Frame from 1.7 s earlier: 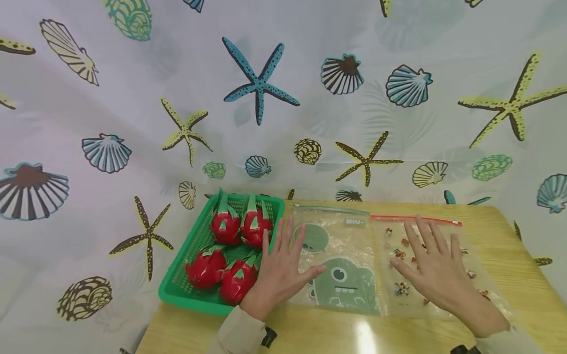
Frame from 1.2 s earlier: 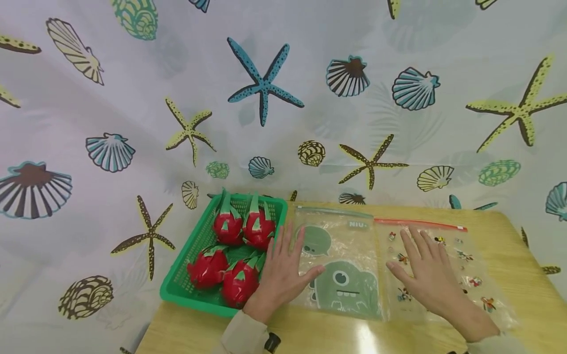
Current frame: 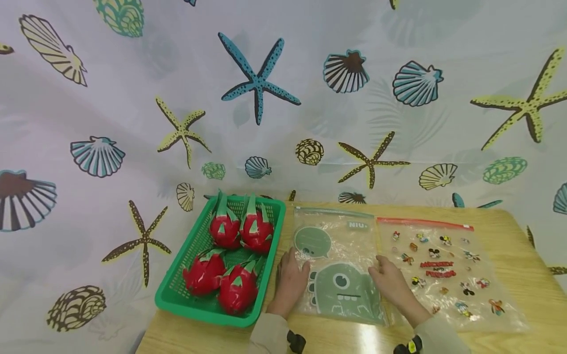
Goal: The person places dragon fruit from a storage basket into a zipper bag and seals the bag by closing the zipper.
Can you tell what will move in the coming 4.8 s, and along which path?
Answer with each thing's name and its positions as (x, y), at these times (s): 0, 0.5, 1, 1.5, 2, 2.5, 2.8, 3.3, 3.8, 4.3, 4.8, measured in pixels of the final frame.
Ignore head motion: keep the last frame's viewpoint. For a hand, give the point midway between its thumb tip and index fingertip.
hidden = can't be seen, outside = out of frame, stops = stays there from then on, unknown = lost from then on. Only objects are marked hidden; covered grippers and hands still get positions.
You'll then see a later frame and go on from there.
clear zipper bag with green monster print: (338, 264) (334, 268) (343, 275) (344, 269) (354, 263) (363, 246) (368, 241) (368, 228) (351, 224) (355, 239) (361, 257)
left hand: (301, 250) (295, 252) (296, 253) (298, 249) (303, 242) (306, 236) (312, 231) (337, 223) (334, 215) (327, 220) (328, 233)
right hand: (370, 257) (373, 254) (372, 252) (375, 247) (388, 238) (387, 232) (391, 232) (385, 237) (362, 259) (353, 261) (341, 285)

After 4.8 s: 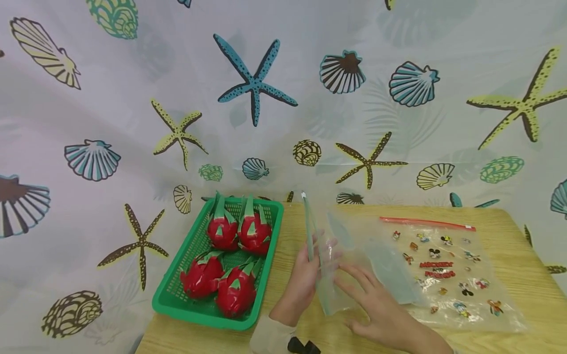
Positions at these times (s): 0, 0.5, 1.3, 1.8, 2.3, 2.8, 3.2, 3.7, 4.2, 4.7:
clear zipper bag with green monster print: (359, 259) (363, 263) (367, 267) (368, 268) (364, 268) stops
left hand: (326, 234) (329, 244) (327, 250) (325, 258) (319, 264) (313, 267) (312, 264) (303, 255) (284, 249) (260, 253)
right hand: (339, 287) (334, 265) (338, 261) (348, 265) (359, 251) (366, 246) (355, 253) stops

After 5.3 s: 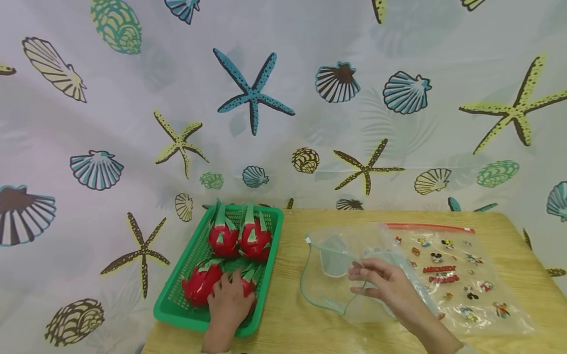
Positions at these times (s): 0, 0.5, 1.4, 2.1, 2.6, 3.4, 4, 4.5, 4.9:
clear zipper bag with green monster print: (360, 274) (358, 275) (360, 275) (360, 275) (360, 274) (359, 274) (361, 277) (362, 282) (362, 294)
red dragon fruit: (241, 289) (242, 291) (240, 295) (240, 289) (249, 275) (279, 278) (312, 285) (315, 278) (317, 279)
left hand: (251, 276) (252, 279) (248, 280) (246, 271) (249, 254) (272, 261) (299, 267) (301, 265) (310, 272)

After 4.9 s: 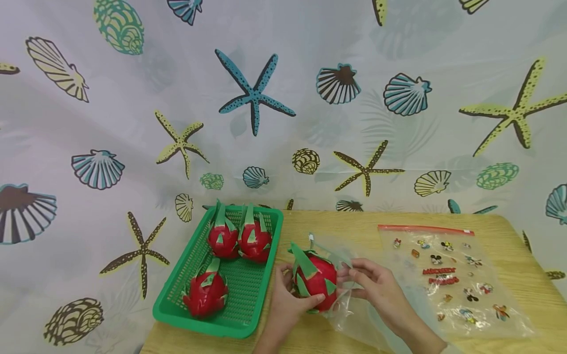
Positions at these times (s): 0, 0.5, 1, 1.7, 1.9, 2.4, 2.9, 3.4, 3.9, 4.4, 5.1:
clear zipper bag with green monster print: (361, 295) (361, 300) (360, 304) (358, 307) (358, 304) (357, 297) (353, 284) (350, 274) (351, 274) (349, 270) (350, 264)
red dragon fruit: (316, 280) (318, 282) (321, 287) (334, 297) (333, 295) (334, 289) (335, 282) (340, 283) (343, 286) (343, 285) (340, 280)
left hand: (309, 273) (316, 273) (320, 278) (314, 273) (313, 269) (312, 259) (306, 247) (313, 229) (309, 232) (300, 234) (290, 230)
right hand: (344, 263) (343, 262) (342, 260) (350, 256) (353, 255) (360, 248) (370, 228) (368, 218) (367, 236) (382, 250) (410, 228)

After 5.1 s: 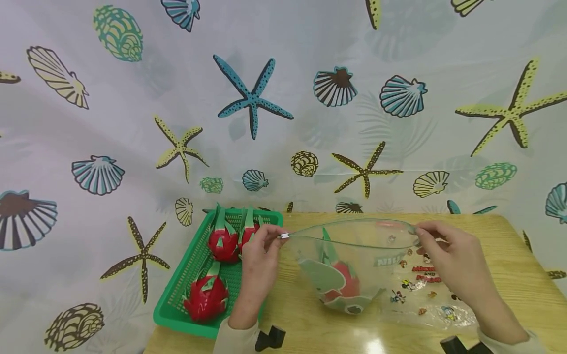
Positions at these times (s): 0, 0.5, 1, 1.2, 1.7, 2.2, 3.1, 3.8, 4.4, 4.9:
red dragon fruit: (206, 297) (206, 297) (206, 297) (206, 297) (206, 297) (206, 297) (212, 293) (215, 293) (218, 295) (216, 291)
left hand: (289, 232) (286, 229) (288, 232) (286, 232) (266, 235) (242, 247) (219, 276) (223, 280) (224, 277) (219, 270)
right hand: (408, 229) (411, 223) (396, 230) (392, 231) (390, 228) (391, 231) (393, 235) (392, 236) stops

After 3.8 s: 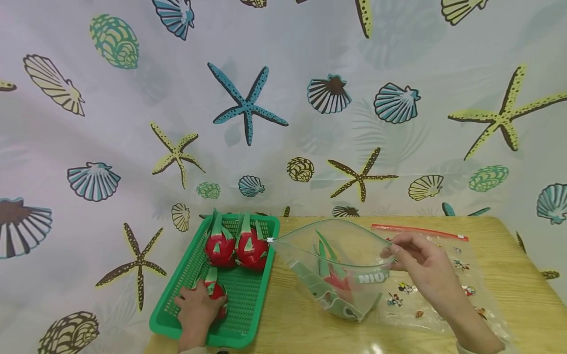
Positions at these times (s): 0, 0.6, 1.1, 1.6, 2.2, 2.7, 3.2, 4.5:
red dragon fruit: (209, 300) (212, 302) (210, 298) (215, 286) (223, 275) (228, 266) (235, 259) (254, 249)
left hand: (219, 285) (220, 283) (215, 276) (216, 267) (220, 261) (222, 252) (226, 244) (238, 231)

